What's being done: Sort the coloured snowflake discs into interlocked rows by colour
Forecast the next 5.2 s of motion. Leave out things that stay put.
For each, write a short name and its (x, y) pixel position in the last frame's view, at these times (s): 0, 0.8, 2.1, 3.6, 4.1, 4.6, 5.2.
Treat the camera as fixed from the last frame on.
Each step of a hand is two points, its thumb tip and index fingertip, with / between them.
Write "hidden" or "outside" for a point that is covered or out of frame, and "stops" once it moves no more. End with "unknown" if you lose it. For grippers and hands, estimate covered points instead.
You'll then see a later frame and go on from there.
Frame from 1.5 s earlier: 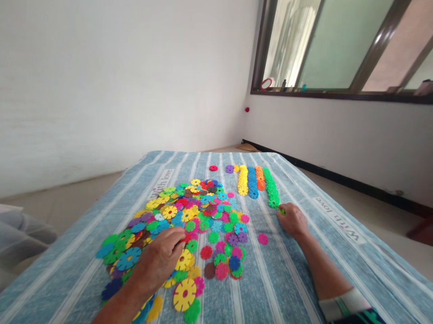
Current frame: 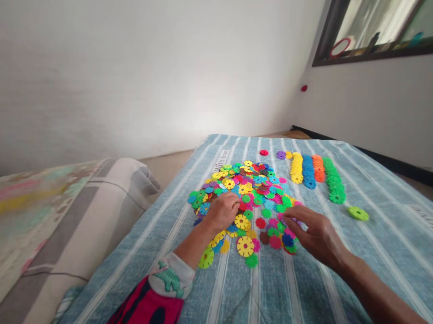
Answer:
lime green snowflake disc: (206, 258) (205, 256) (243, 229) (359, 203) (359, 210) hidden hidden
left hand: (237, 203)/(241, 208) (216, 192)/(219, 197) (209, 200)/(212, 205) unknown
right hand: (288, 218)/(284, 222) (198, 270)/(204, 254) (248, 226)/(239, 227) (365, 198)/(361, 195) (366, 207)/(363, 206) (300, 218)/(299, 216) (244, 241)/(248, 253)

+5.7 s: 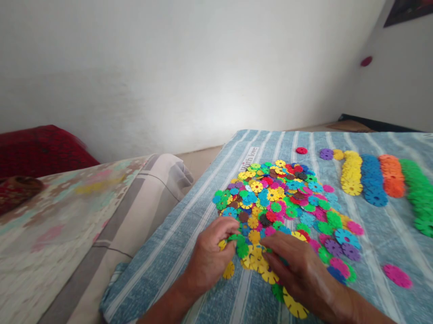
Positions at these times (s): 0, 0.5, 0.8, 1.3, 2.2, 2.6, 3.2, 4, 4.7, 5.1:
green snowflake disc: (237, 240) (264, 240) (265, 241) (266, 242) (268, 244) (270, 244) (270, 244) (290, 219) outside outside
green snowflake disc: hidden hidden (232, 233) (230, 232) (265, 248) (267, 244) (267, 244) (278, 221) (423, 217) (424, 222)
green snowflake disc: hidden hidden hidden hidden (238, 223) (238, 223) (236, 224) (277, 220) (423, 217) (424, 222)
left hand: (231, 241)/(242, 231) (239, 241)/(244, 240) (223, 234)/(229, 231) (229, 239)/(230, 230) (261, 247)/(262, 251) (234, 226)/(243, 218) (233, 226)/(237, 225) (271, 217)/(269, 215) (268, 219)/(267, 218) (267, 221)/(264, 220)
right hand: (268, 255)/(260, 253) (269, 242)/(269, 246) (269, 241)/(270, 243) (270, 242)/(270, 244) (268, 247)/(268, 249) (269, 244)/(269, 244) (269, 245)/(268, 245) (276, 219)/(277, 220) outside/(421, 217) outside/(413, 207)

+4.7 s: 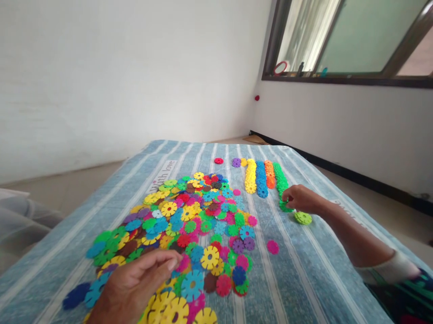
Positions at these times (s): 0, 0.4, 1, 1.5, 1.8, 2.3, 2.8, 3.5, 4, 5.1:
green snowflake disc: (286, 205) (286, 208) (283, 223) (283, 223) (283, 223) (283, 223) hidden hidden hidden hidden
green snowflake disc: hidden hidden hidden hidden (133, 270) (134, 280) (186, 298) (194, 290) (194, 291) (195, 277)
green snowflake disc: hidden hidden hidden hidden hidden hidden (84, 274) (99, 263) (99, 268) (187, 279)
left hand: (176, 261)/(178, 259) (176, 264)/(177, 262) (147, 253)/(152, 253) (125, 272)/(135, 264) (129, 284)/(142, 265) (127, 281)/(122, 286) (181, 295)/(178, 301) (102, 269)/(117, 251) (104, 275)/(113, 257) (186, 256)/(187, 262)

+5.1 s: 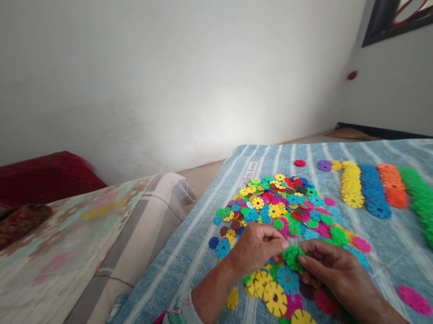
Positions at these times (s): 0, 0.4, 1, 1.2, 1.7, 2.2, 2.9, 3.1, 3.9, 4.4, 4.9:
green snowflake disc: (293, 258) (292, 259) (291, 258) (294, 253) (300, 241) (428, 228) outside outside stops
green snowflake disc: (292, 256) (292, 257) (290, 257) (294, 252) (304, 240) (425, 229) outside hidden hidden hidden hidden
green snowflake disc: (222, 213) (222, 213) (231, 213) (258, 212) (299, 240) (424, 229) outside hidden hidden hidden hidden
left hand: (281, 238)/(282, 243) (224, 212)/(227, 208) (232, 211)/(231, 212) (254, 216)/(252, 218) (290, 235)/(287, 236) (282, 231)/(281, 233) (286, 236)/(284, 239) (286, 237)/(284, 239) (245, 209)/(246, 200) (260, 230)/(255, 217) (268, 249)/(265, 236)
right hand: (296, 255)/(296, 261) (296, 256)/(295, 262) (295, 257)/(295, 261) (294, 251)/(294, 256) (293, 239)/(292, 240) (421, 230)/(415, 235) outside outside (328, 245)/(326, 253) (337, 254)/(329, 254) (333, 256)/(325, 253)

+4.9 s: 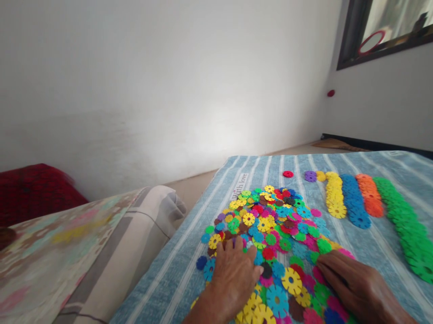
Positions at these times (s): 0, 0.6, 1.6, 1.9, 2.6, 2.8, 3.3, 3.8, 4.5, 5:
green snowflake disc: hidden (234, 227) (234, 227) (234, 228) (235, 228) (237, 227) (237, 226) (245, 225) (305, 256) (420, 243)
left hand: (260, 268)/(256, 253) (225, 241)/(227, 244) (232, 240)/(231, 235) (232, 241)/(230, 231) (230, 225)/(231, 230) (232, 224)/(232, 228) (236, 229)/(233, 222) (246, 226)/(241, 232) (300, 263)/(293, 266) (300, 258)/(294, 267)
right hand: (323, 272)/(316, 269) (321, 271)/(315, 272) (321, 270)/(314, 272) (320, 270)/(315, 273) (320, 270)/(315, 273) (320, 270)/(314, 272) (320, 270)/(314, 272) (317, 262)/(314, 270) (313, 266)/(300, 258) outside/(403, 238)

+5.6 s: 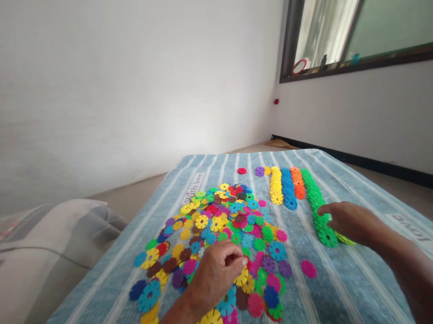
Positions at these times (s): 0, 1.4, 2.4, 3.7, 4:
left hand: (243, 260)/(241, 271) (240, 264)/(246, 264) (243, 273)/(247, 276) (207, 267)/(211, 261) (195, 288)/(202, 273)
right hand: (335, 222)/(317, 217) (273, 226)/(275, 232) (268, 236)/(268, 237) (271, 242)/(270, 238) (271, 243)/(269, 238)

